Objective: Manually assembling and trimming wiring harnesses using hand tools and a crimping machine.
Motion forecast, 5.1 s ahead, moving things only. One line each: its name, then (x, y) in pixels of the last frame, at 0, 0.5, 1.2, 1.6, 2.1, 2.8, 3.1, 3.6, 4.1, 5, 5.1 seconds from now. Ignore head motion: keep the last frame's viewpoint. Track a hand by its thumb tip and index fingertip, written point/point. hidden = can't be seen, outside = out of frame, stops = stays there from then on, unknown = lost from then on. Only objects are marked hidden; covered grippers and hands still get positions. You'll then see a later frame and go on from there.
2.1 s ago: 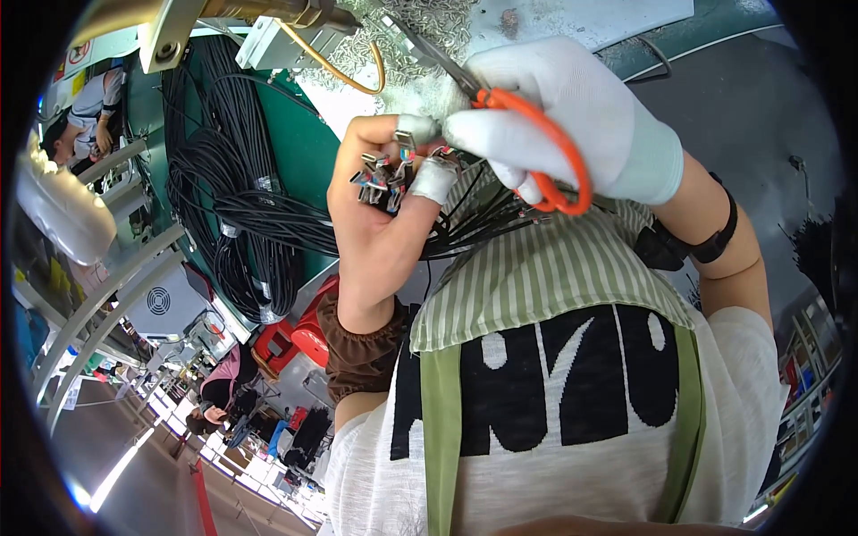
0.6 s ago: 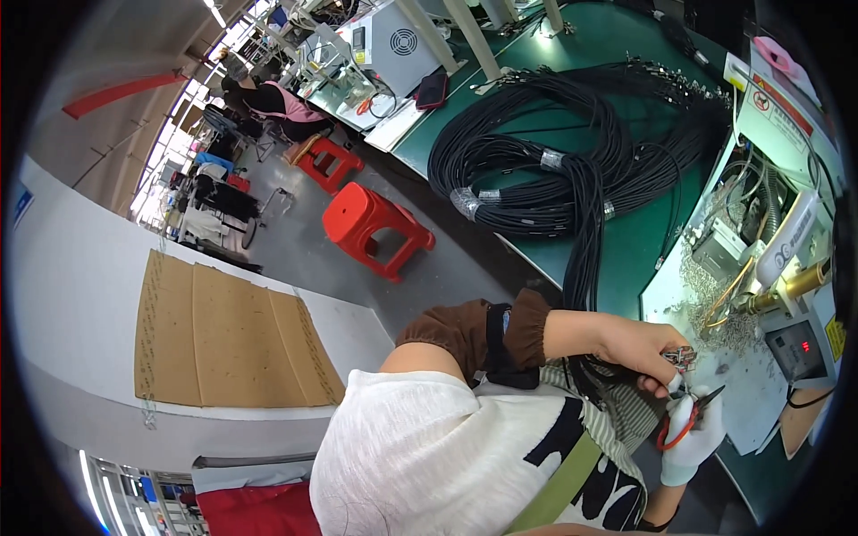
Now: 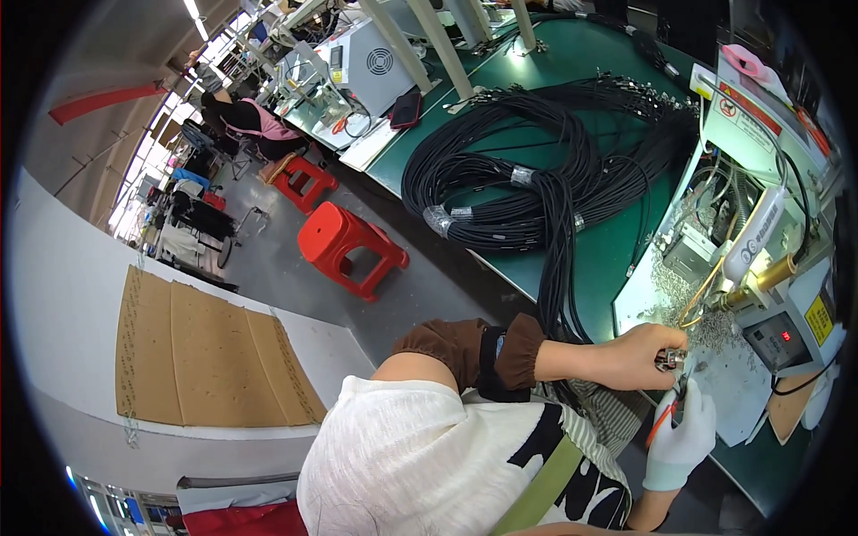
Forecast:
orange-handled scissors: (666, 413) (655, 407) (653, 399) (657, 409) (715, 333) (720, 338) (721, 348) (691, 386) (655, 405) stops
bundle of black cables with metal connectors: (558, 275) (593, 278) (622, 296) (604, 274) (642, 248) (651, 261) (639, 255) (645, 286) (657, 303) (640, 295) (633, 289)
left hand: (668, 376)/(673, 362) (657, 371)/(669, 353) (656, 365)/(667, 351) (649, 330)/(650, 324) (702, 298)/(690, 292) (708, 312)/(695, 299) (695, 296)/(690, 298) (657, 369)/(671, 357) (665, 372)/(680, 364) (661, 358)/(675, 349) (656, 357)/(666, 342)
right hand: (681, 394)/(696, 376) (662, 396)/(674, 382) (664, 388)/(668, 388) (662, 387)/(658, 391) (713, 313)/(706, 328) (717, 317)/(705, 339) (719, 333)/(711, 350) (688, 372)/(689, 381) (660, 392)/(674, 381) (658, 389)/(658, 400) (657, 389)/(657, 397)

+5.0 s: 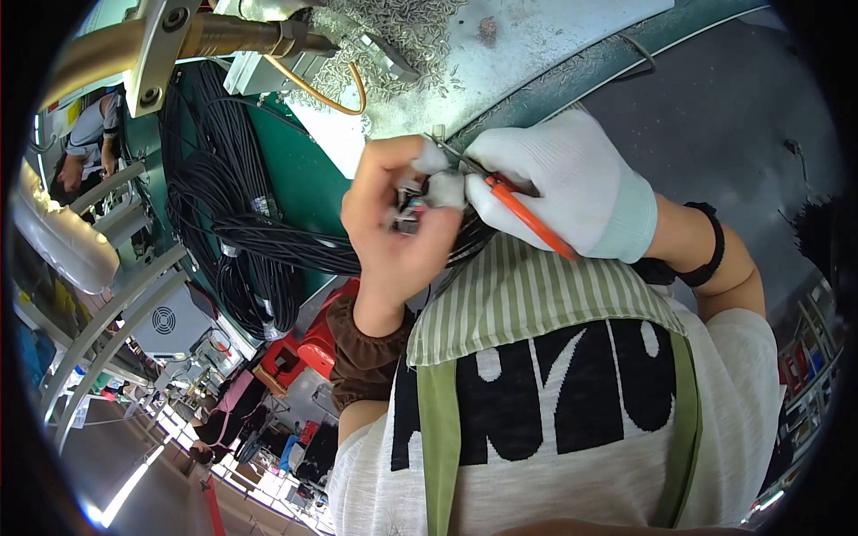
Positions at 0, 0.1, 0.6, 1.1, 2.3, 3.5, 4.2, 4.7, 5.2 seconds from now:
orange-handled scissors: (503, 192) (507, 191) (511, 176) (433, 26) (515, 37) (544, 178) (521, 181) (555, 177) (532, 187)
bundle of black cables with metal connectors: (308, 249) (307, 246) (309, 246) (264, 228) (275, 235) (311, 243) stops
left hand: (436, 165)/(419, 148) (434, 170)/(414, 151) (428, 148)/(415, 133) (357, 59)/(355, 68) (337, 110)/(357, 105) (484, 213)/(483, 207) (451, 156)/(420, 138) (456, 177)/(430, 146) (450, 165)/(423, 141)
right hand: (485, 181)/(508, 178) (486, 181)/(503, 176) (483, 169)/(494, 152) (393, 48)/(421, 51) (475, 37)/(518, 48) (513, 208)/(532, 203) (511, 166)/(522, 140) (532, 209)/(553, 208) (513, 177)/(530, 171)

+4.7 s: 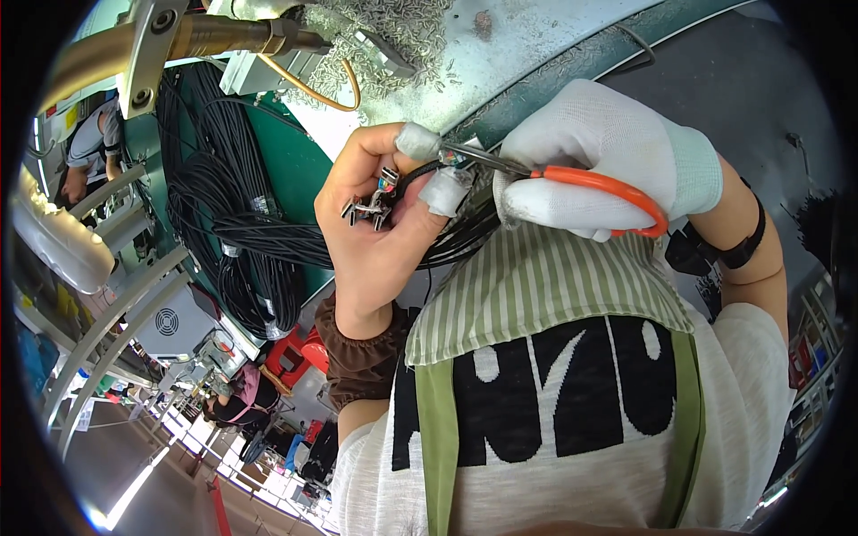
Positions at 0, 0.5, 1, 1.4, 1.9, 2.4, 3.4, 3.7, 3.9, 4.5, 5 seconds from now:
orange-handled scissors: (552, 176) (528, 186) (511, 184) (496, 178) (498, 61) (427, 25) (526, 22) (513, 43) (505, 68) (424, 27) (424, 28)
bundle of black cables with metal connectors: (303, 245) (303, 245) (308, 247) (305, 247) (284, 243) (259, 219) (272, 236) (275, 243) (292, 246) (269, 232) (268, 227)
left hand: (451, 177)/(423, 146) (444, 166)/(416, 141) (436, 176)/(402, 134) (437, 154)/(416, 138) (355, 111)/(350, 103) (352, 64)/(345, 76) (310, 120)/(321, 109) (351, 152)/(370, 144) (408, 132)/(407, 119) (350, 66)/(337, 66) (367, 68)/(345, 76)
right hand: (528, 209)/(550, 208) (508, 176)/(526, 170) (479, 185)/(505, 174) (486, 153)/(496, 140) (447, 69)/(476, 73) (379, 55)/(425, 54) (463, 22)/(514, 39) (460, 45)/(521, 52) (434, 80)/(498, 81) (370, 44)/(427, 44) (376, 38)/(423, 61)

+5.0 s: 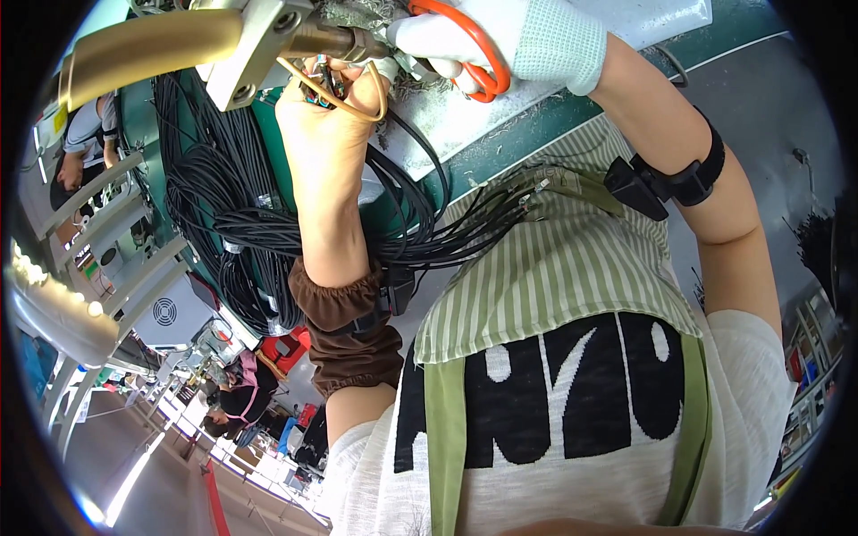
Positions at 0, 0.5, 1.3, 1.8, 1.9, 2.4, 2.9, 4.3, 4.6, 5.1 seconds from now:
orange-handled scissors: (450, 27) (563, 50) (520, 209) (530, 188) (539, 196) (514, 190) (542, 122) (465, 34) (599, 82) (536, 143)
bundle of black cables with metal connectors: (277, 233) (287, 243) (314, 259) (313, 254) (314, 254) (314, 255) (305, 249) (272, 233) (295, 241) (314, 256)
left hand: (385, 64)/(359, 71) (357, 128)/(371, 118) (461, 190)/(446, 157) (443, 165)/(434, 138) (441, 164)/(429, 140) (447, 155)/(426, 136) (398, 141)/(395, 122) (359, 73)/(363, 71) (355, 173)/(379, 136) (460, 195)/(429, 155)
right hand: (398, 35)/(447, 62) (502, 44)/(544, 42) (498, 182)/(503, 164) (529, 168)/(529, 147) (519, 184)/(522, 164) (506, 169)/(511, 149) (491, 135)/(500, 110) (429, 43)/(467, 39) (550, 88)/(571, 80) (492, 162)/(500, 181)

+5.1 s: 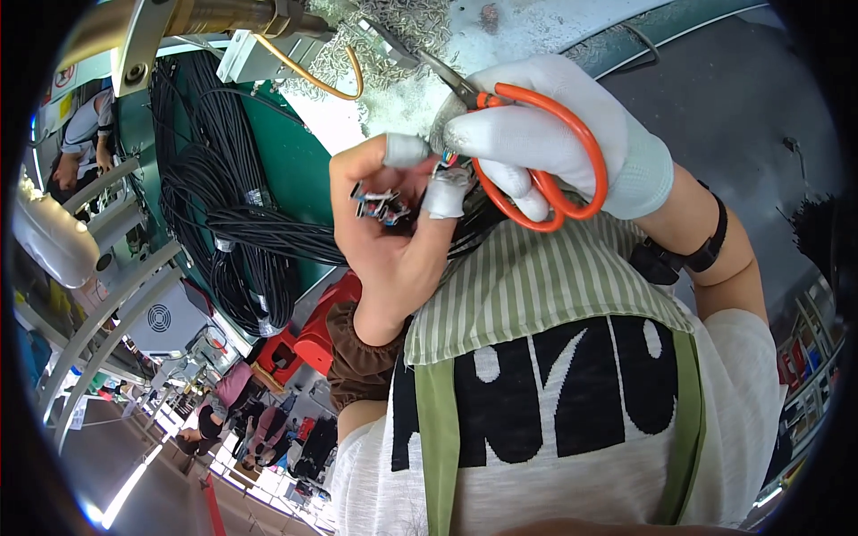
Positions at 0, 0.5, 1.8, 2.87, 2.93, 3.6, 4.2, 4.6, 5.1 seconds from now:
orange-handled scissors: (512, 121) (523, 165) (496, 163) (429, 22) (428, 21) (438, 20) (549, 203) (557, 174) (498, 149)
bundle of black cables with metal connectors: (298, 239) (303, 240) (305, 235) (259, 219) (260, 217) (268, 218) (286, 242) (272, 244) (291, 246)
left hand: (442, 180)/(411, 140) (469, 206)/(471, 190) (439, 139)/(409, 117) (348, 53)/(339, 61) (351, 57)/(341, 64) (354, 79)/(352, 82) (415, 198)/(414, 175) (378, 167)/(385, 142) (431, 196)/(426, 177)
right hand: (468, 139)/(479, 161) (497, 204)/(500, 198) (492, 147)/(506, 136) (377, 34)/(418, 45) (377, 36)/(418, 48) (399, 40)/(431, 64) (529, 231)/(554, 236) (528, 158)/(539, 138) (456, 162)/(472, 155)

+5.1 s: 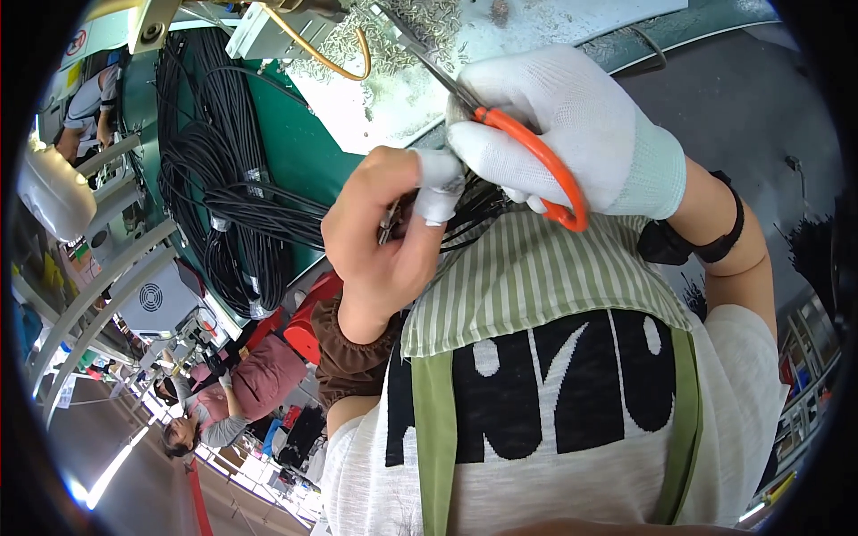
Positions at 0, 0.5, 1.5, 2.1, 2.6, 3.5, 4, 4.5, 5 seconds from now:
orange-handled scissors: (507, 131) (499, 200) (506, 217) (545, 157) (446, 12) (451, 15) (583, 56) (584, 191) (533, 163)
bundle of black cables with metal connectors: (292, 217) (294, 219) (302, 234) (290, 222) (251, 196) (244, 193) (274, 227) (281, 243) (300, 243)
left hand: (437, 175)/(434, 154) (416, 166)/(411, 136) (442, 198)/(421, 169) (414, 150)/(400, 137) (371, 45)/(370, 52) (373, 55)/(371, 60) (357, 139)/(376, 120) (361, 157)/(377, 125) (469, 177)/(468, 148)
right hand: (465, 141)/(481, 137) (469, 175)/(460, 145) (482, 212)/(486, 196) (499, 152)/(499, 151) (414, 30)/(418, 25) (402, 26)/(433, 45) (543, 47)/(560, 35) (563, 156)/(559, 127) (514, 159)/(518, 128)

